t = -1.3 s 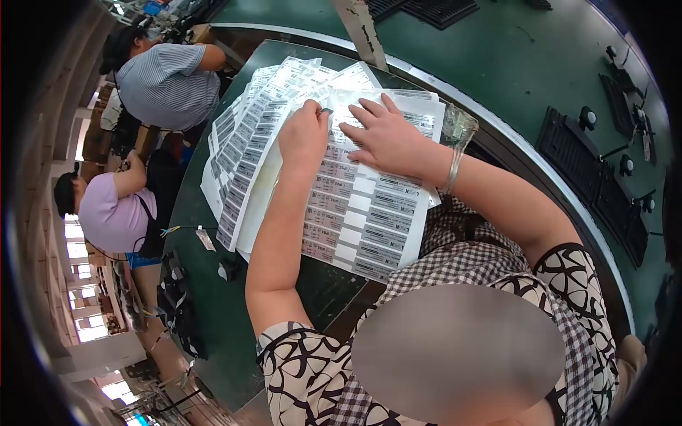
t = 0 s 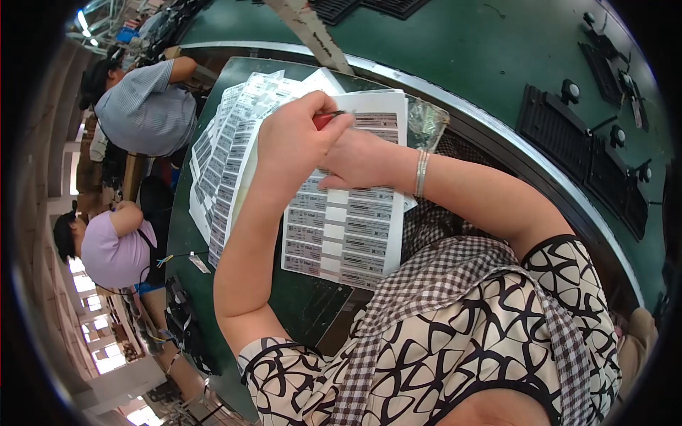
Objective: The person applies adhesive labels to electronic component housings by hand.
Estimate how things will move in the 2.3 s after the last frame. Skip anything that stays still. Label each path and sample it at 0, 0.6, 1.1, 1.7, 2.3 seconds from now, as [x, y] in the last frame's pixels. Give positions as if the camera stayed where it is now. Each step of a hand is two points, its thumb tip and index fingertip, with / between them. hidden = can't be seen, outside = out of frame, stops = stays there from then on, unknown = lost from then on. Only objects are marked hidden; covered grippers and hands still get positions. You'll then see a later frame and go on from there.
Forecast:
small red-handled knife: [325, 119] [508, 44] [540, 210] [499, 165] [492, 163]
silver printed adhesive label: [373, 120] [562, 94] [515, 173] [518, 190] [514, 189]
left hand: [343, 119]/[331, 116] [531, 59]/[513, 43] [537, 217]/[538, 207] [511, 172]/[504, 163] [506, 169]/[498, 162]
right hand: [326, 186]/[317, 159] [452, 146]/[430, 149] [542, 150]/[503, 141] [543, 158]/[504, 150] [539, 158]/[502, 151]

